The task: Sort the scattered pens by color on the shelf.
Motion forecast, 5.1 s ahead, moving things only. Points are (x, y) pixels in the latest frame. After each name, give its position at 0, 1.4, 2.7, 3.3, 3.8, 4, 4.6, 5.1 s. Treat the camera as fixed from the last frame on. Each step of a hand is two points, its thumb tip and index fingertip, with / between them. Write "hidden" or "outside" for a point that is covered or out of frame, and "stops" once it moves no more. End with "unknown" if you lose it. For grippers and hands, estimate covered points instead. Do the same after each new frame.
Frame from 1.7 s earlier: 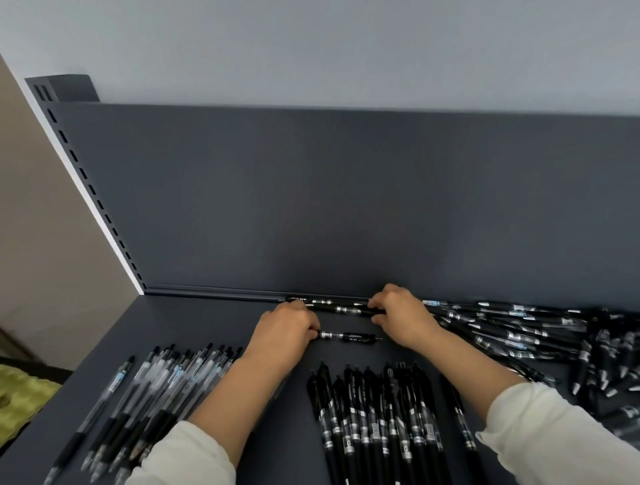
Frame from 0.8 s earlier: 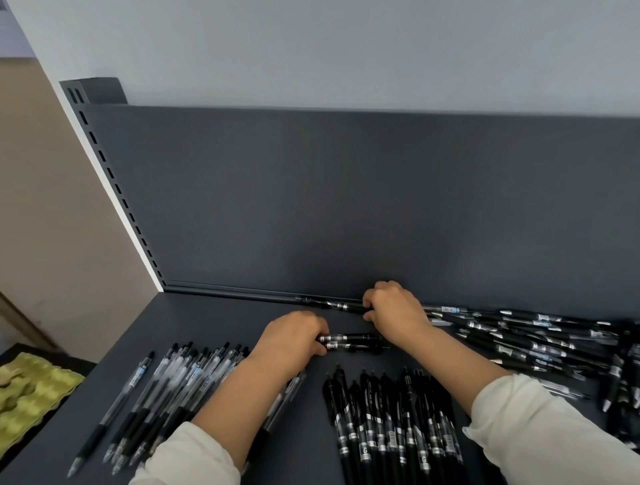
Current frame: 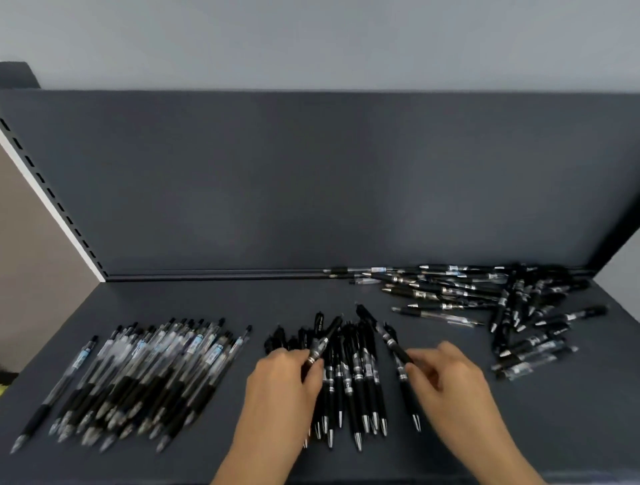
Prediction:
black pen with silver bands: hidden (427, 287) (401, 264) (419, 267) (405, 342) (389, 352) hidden hidden
black pen with silver bands: (420, 294) (420, 294) (422, 299) (440, 287) (415, 349) (397, 361) (403, 370) hidden
clear pen with black grip: hidden hidden hidden hidden hidden hidden (459, 304) (430, 299)
left hand: (319, 350)/(315, 368) (378, 337)/(375, 323) (379, 283)/(380, 279) (397, 291)/(395, 282) (423, 368)/(403, 357) (393, 353)/(377, 343) (412, 368)/(408, 335) (407, 355)/(400, 336)
right hand: (406, 360)/(396, 347) (455, 290)/(450, 280) (454, 303)/(451, 296) (454, 269)/(461, 257) (403, 295)/(405, 298) (383, 311)/(385, 314) (400, 317)/(396, 302) (461, 311)/(452, 294)

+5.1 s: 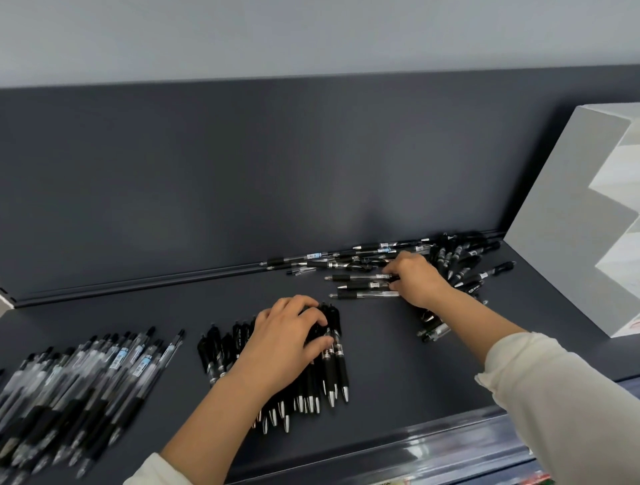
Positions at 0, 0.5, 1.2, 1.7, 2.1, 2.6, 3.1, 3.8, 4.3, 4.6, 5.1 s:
clear pen with black grip: (362, 277) (367, 277) (326, 288) (237, 298) (153, 332) hidden hidden hidden hidden hidden hidden
black pen with silver bands: (368, 286) (379, 283) (323, 310) (295, 371) (270, 392) hidden hidden hidden hidden hidden hidden
clear pen with black grip: (366, 295) (366, 295) (366, 295) (366, 295) (366, 295) (366, 295) (366, 295) (366, 295) (373, 295) (383, 294) (247, 266)
black pen with silver bands: hidden hidden hidden hidden hidden (329, 273) (329, 273) (337, 265) (381, 246) (419, 249) (346, 296)
left hand: (335, 332)/(330, 315) (333, 296)/(333, 278) (312, 307)/(319, 313) (227, 315)/(231, 313) (148, 354)/(146, 342) (99, 428)/(108, 393) (145, 396)/(134, 373) (298, 298)/(296, 276) (352, 294)/(353, 274) (361, 288)/(362, 287) (239, 282)/(236, 274)
right hand: (391, 284)/(384, 269) (389, 281)/(390, 273) (351, 283)/(354, 250) (316, 282)/(325, 276) (299, 302)/(309, 286) (271, 316)/(273, 296) (275, 314)/(277, 293) (361, 271)/(360, 257) (405, 259)/(405, 258) (442, 268)/(443, 268) (374, 290)/(365, 282)

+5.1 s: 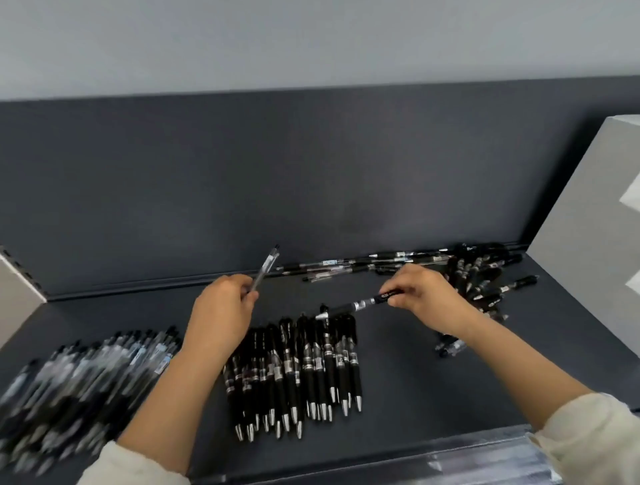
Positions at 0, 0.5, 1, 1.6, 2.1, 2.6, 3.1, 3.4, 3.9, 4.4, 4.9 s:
clear pen with black grip: (263, 272) (186, 343) hidden hidden hidden hidden hidden hidden hidden hidden hidden
black pen with silver bands: (359, 305) (341, 352) (326, 354) (327, 352) (327, 352) (327, 352) (327, 352) (327, 352) (327, 352) hidden hidden
clear pen with black grip: (314, 265) (314, 265) (314, 265) (314, 265) (314, 265) (301, 267) (321, 269) (326, 270) (263, 272) (105, 345) (86, 389)
clear pen with black grip: hidden hidden hidden hidden (327, 270) (323, 269) (360, 257) (366, 262) (318, 271) (190, 319) (164, 345)
left hand: (254, 287)/(252, 279) (190, 357)/(192, 365) (143, 403)/(156, 396) (198, 375)/(197, 360) (278, 282)/(279, 267) (285, 285)/(281, 271) (298, 275)/(299, 262) (297, 273)/(299, 265) (243, 292)/(246, 286) (85, 386)/(91, 360) (74, 396)/(79, 380)
right hand: (388, 299)/(379, 291) (356, 317)/(336, 318) (340, 318)/(330, 309) (338, 324)/(334, 305) (356, 279)/(354, 266) (337, 263)/(337, 264) (386, 266)/(380, 257) (387, 279)/(382, 274) (336, 286)/(333, 279) (233, 320)/(223, 321) (203, 322)/(193, 322)

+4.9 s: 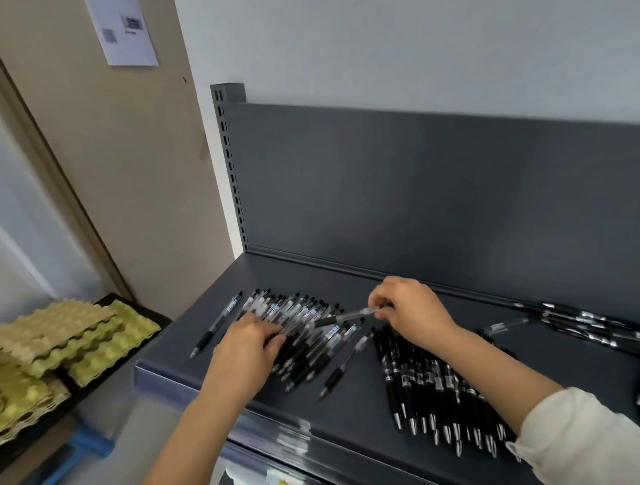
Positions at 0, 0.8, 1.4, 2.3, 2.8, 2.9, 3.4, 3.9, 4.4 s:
clear pen with black grip: (346, 317) (338, 339) hidden hidden hidden hidden hidden hidden hidden
clear pen with black grip: (507, 326) (507, 326) (517, 324) (562, 310) (531, 365) (510, 370) (471, 362) (341, 328) (294, 292)
clear pen with black grip: hidden hidden hidden outside (630, 434) (603, 407) (552, 402) (430, 324) (337, 314)
left hand: (282, 329)/(283, 319) (304, 320)/(303, 310) (495, 330)/(492, 321) (573, 298)/(564, 295) (541, 326)/(532, 328) (521, 330)/(507, 314) (483, 327)/(471, 296) (356, 293)/(351, 282) (295, 286)/(298, 272)
right hand: (377, 310)/(370, 307) (363, 303)/(348, 292) (623, 391)/(606, 370) outside outside (636, 434)/(631, 430) (559, 406)/(553, 395) (437, 335)/(434, 319) (335, 313)/(341, 296)

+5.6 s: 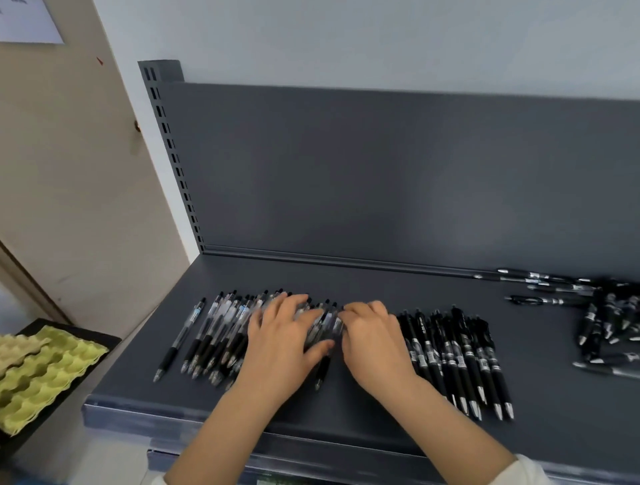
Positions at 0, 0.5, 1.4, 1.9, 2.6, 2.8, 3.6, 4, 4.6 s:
clear pen with black grip: (612, 370) (612, 370) (612, 370) (570, 366) (543, 328) (552, 328) (512, 303) (413, 299) (309, 316)
black pen with silver bands: (620, 358) (620, 358) (620, 358) (620, 358) (617, 359) (625, 363) outside (569, 339) (458, 338)
left hand: (331, 340)/(322, 304) (379, 340)/(377, 312) (447, 346)/(410, 313) (491, 333)/(470, 307) (607, 350)/(599, 343) (614, 351)/(606, 342) (576, 328)/(567, 322) (458, 324)/(444, 308) (322, 330)/(313, 321)
right hand: (344, 325)/(337, 309) (380, 332)/(376, 304) (482, 333)/(491, 306) (626, 366)/(616, 348) outside outside outside (594, 284)/(590, 278) (465, 281)/(465, 276)

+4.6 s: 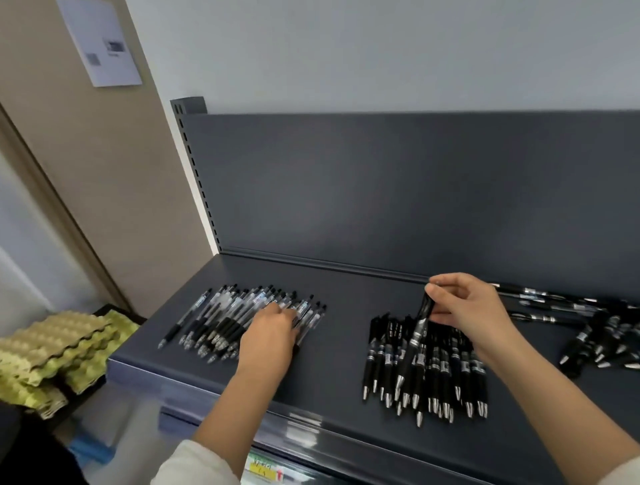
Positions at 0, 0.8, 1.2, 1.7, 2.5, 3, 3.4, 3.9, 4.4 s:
black pen with silver bands: (415, 340) (460, 334) (483, 356) (491, 378) hidden hidden hidden hidden hidden
black pen with silver bands: hidden hidden hidden (588, 336) (598, 335) (581, 330) (553, 319) (481, 325) (489, 364)
black pen with silver bands: hidden hidden hidden hidden hidden (601, 359) (583, 379) (549, 320) (505, 382)
left hand: (295, 321)/(291, 313) (458, 347)/(453, 339) (448, 341)/(435, 335) (439, 339)/(431, 326) (587, 349)/(564, 351) (563, 342)/(553, 339) (533, 341)/(529, 333) (477, 348)/(466, 340) (490, 373)/(481, 347)
right hand: (424, 285)/(426, 281) (468, 304)/(464, 291) (479, 317)/(480, 307) (487, 342)/(488, 341) (627, 351)/(598, 329) outside/(632, 343) (605, 380)/(563, 364) (562, 328)/(553, 308) (500, 340)/(514, 326)

